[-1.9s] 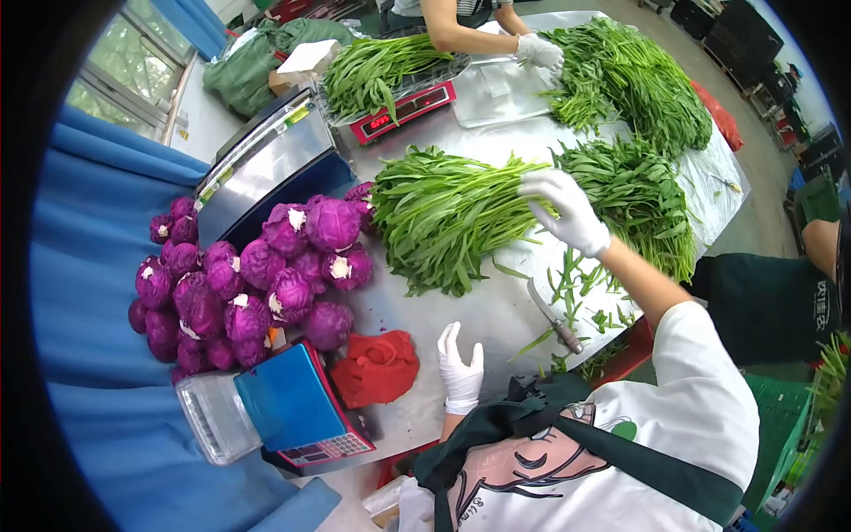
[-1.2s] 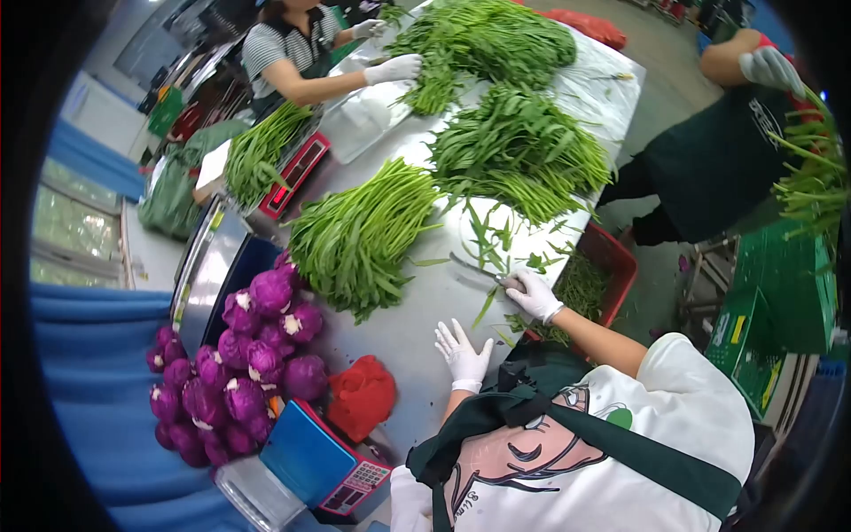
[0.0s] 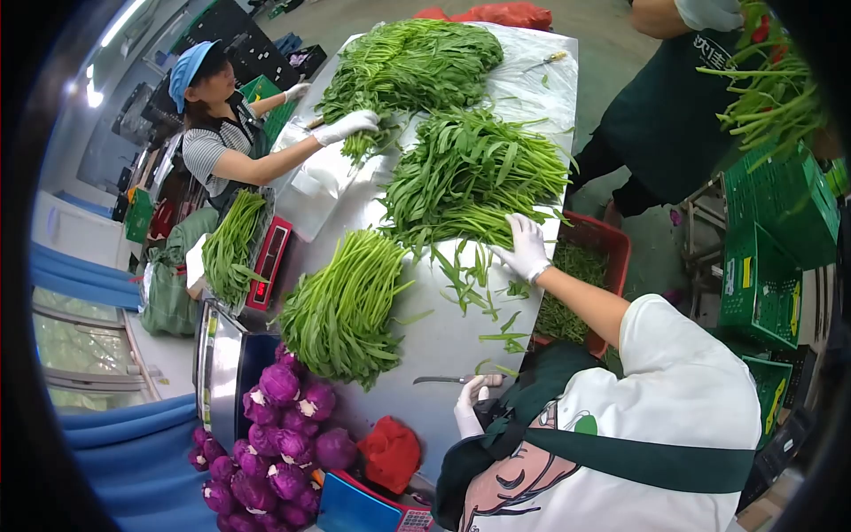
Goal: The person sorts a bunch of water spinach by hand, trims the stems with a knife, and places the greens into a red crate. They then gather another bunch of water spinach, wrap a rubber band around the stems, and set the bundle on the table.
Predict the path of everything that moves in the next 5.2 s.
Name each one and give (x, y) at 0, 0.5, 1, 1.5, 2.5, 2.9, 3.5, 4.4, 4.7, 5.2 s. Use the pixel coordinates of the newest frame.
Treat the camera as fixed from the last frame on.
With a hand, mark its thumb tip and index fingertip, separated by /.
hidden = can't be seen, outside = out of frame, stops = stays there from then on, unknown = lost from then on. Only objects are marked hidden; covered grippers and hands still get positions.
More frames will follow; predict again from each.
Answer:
bunch of water spinach: (476, 223) (466, 225) (450, 227) (443, 230) (456, 243) (451, 243) (492, 267) (630, 290) (636, 290) (637, 303)
left hand: (486, 388)/(481, 378) (488, 371)/(485, 361) (491, 366)/(488, 357) (460, 281)/(453, 275) (466, 238)/(476, 236) (462, 258)/(480, 248) (523, 313)/(528, 299) (618, 365)/(614, 333) (540, 386)/(542, 369) (491, 398)/(493, 387)
right hand: (494, 248)/(509, 216) (482, 253)/(500, 212) (483, 241)/(490, 217) (473, 251)/(483, 228) (483, 233)/(488, 237) (491, 204)/(484, 201) (558, 243)/(553, 239) (618, 357)/(627, 334) (624, 330)/(630, 325) (631, 332)/(637, 325)

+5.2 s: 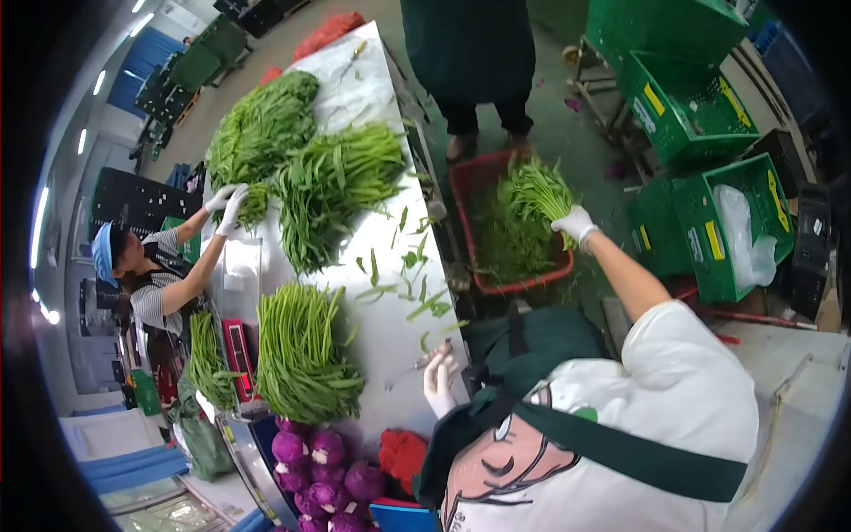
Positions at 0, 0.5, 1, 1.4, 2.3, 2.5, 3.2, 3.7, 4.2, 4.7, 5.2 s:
curved knife with a wooden handle: (416, 366) (416, 366) (416, 366) (416, 366) (416, 366) (416, 366) (478, 224) (552, 242) (537, 219) (525, 195) (512, 199)
bunch of water spinach: (539, 197) (519, 168) (517, 214) (492, 184) (502, 285) (499, 261) (476, 260) (509, 259) (517, 263) (516, 261) (522, 277)
left hand: (440, 366)/(438, 355) (448, 348)/(445, 337) (489, 299)/(489, 282) (468, 311)/(457, 296) (532, 283)/(521, 254) (517, 264)/(496, 248) (476, 234)/(461, 225) (508, 223)/(494, 213) (511, 221)/(497, 216) (514, 222)/(508, 214) (504, 225)/(511, 219)
right hand: (552, 226)/(557, 217) (534, 211)/(545, 202) (534, 225)/(541, 217) (531, 229)/(541, 213) (520, 243)/(520, 204) (412, 360)/(409, 335) (508, 260)/(508, 247) (552, 256)/(558, 242) (542, 232)/(552, 224) (540, 219)/(548, 210) (537, 225)/(544, 209)

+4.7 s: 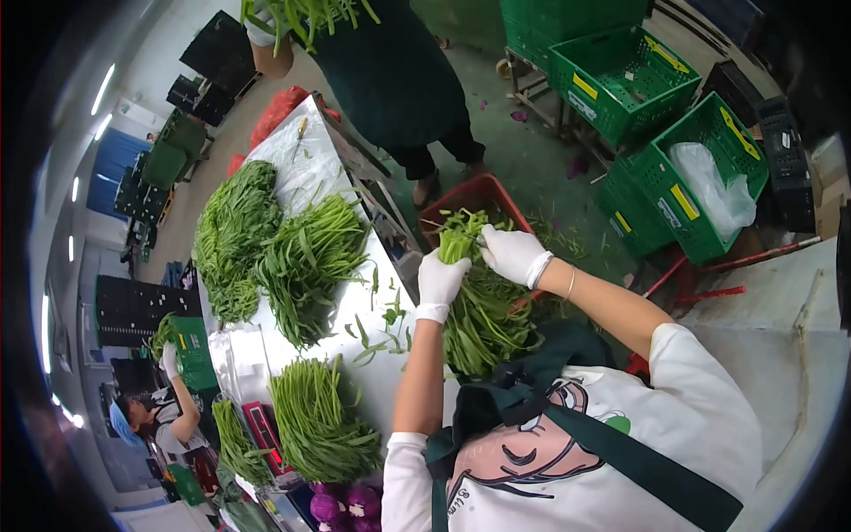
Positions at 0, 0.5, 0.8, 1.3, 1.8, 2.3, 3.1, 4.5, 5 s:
curved knife with a wooden handle: (465, 233) (444, 246) (494, 223) (458, 347) (429, 405) stops
bunch of water spinach: (476, 295) (475, 312) (464, 320) (308, 275) (409, 305) (438, 282) (434, 270) (435, 265) (448, 254)
left hand: (463, 260)/(457, 254) (444, 271)/(451, 262) (423, 285)/(434, 268) (256, 290)/(248, 288) (354, 273)/(340, 267) (390, 250)/(381, 221) (372, 203)/(376, 190) (380, 191)/(377, 189) (414, 194)/(398, 190)
right hand: (485, 251)/(492, 239) (472, 262)/(476, 245) (512, 238)/(517, 229) (474, 352)/(473, 341) (445, 391)/(445, 386) (518, 170)/(464, 165) (492, 309)/(454, 288) (470, 327)/(446, 267) (461, 252)/(459, 200)

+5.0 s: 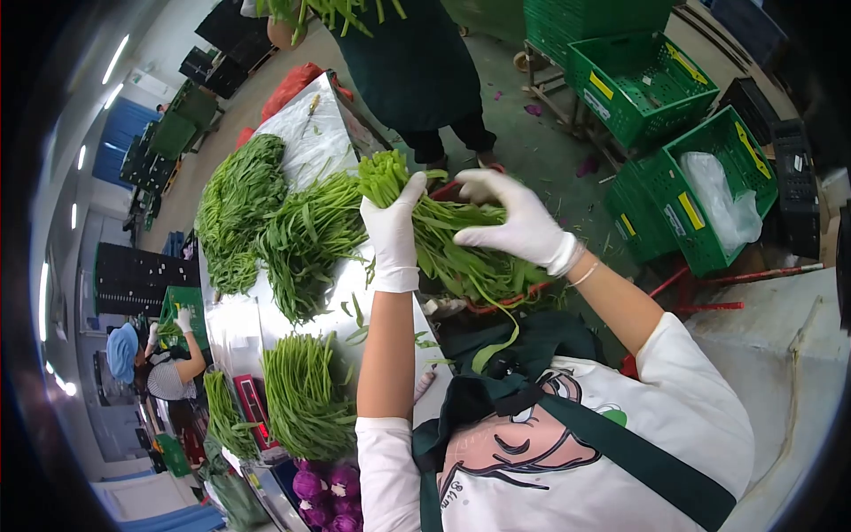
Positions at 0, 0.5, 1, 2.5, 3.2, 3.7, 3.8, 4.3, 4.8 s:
bunch of water spinach: (449, 237) (457, 240) (426, 251) (427, 280) (373, 278) (398, 289) (399, 293) (385, 269) (378, 242)
left hand: (420, 175)/(404, 169) (441, 207)/(422, 182) (384, 206)/(372, 194) (397, 260)/(382, 230) (320, 271)/(312, 254) (363, 269)/(344, 250) (380, 268)/(359, 245) (367, 236)/(349, 213) (405, 272)/(380, 233)
right hand: (462, 236)/(465, 184) (480, 180)/(478, 167) (438, 251)/(440, 223) (519, 122)/(505, 123) (516, 156)/(526, 137) (417, 216)/(424, 201) (430, 160)/(439, 150) (425, 327)/(395, 239) (420, 273)/(404, 232)

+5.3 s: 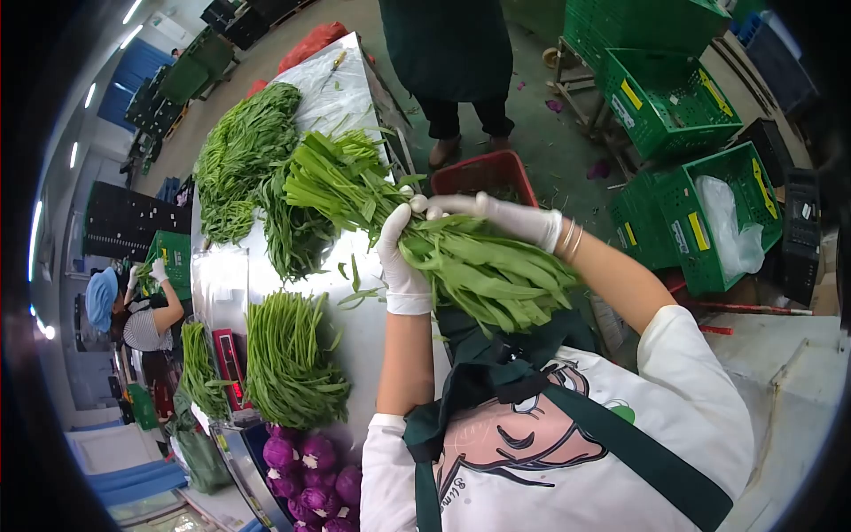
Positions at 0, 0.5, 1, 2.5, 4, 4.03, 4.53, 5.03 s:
bunch of water spinach: (425, 237) (440, 193) (476, 164) (544, 125) (575, 170) (571, 163) (537, 190) (548, 161)
left hand: (400, 207)/(406, 193) (457, 283)/(428, 234) (435, 252)/(456, 252) (483, 275)/(479, 274) (511, 259)/(515, 244) (503, 263)/(506, 248) (479, 181)/(475, 158) (482, 187)/(478, 179)
right hand: (476, 208)/(435, 214) (503, 222)/(495, 179) (532, 173)/(521, 146) (592, 111)/(578, 95) (638, 122)/(590, 99) (639, 118)/(595, 95) (613, 145)/(583, 125) (618, 138)/(600, 113)

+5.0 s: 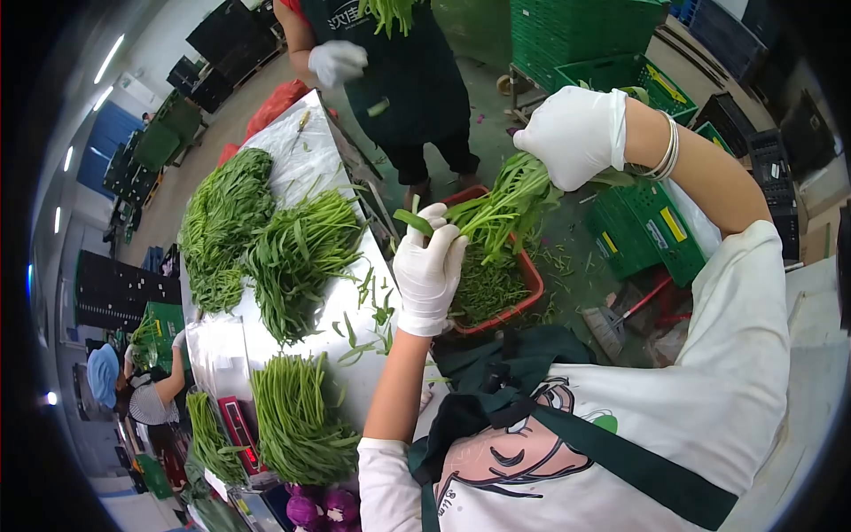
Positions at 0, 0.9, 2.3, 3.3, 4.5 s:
bunch of water spinach: (512, 202) (475, 216) (529, 176) (491, 202) (469, 193)
left hand: (456, 236)/(451, 230) (456, 231)/(471, 207) (480, 283)/(481, 278) (403, 264)/(421, 245) (452, 211)/(456, 193)
right hand: (572, 167)/(553, 146) (550, 162)/(511, 147) (575, 131)/(550, 114) (566, 140)/(528, 123) (525, 184)/(508, 162)

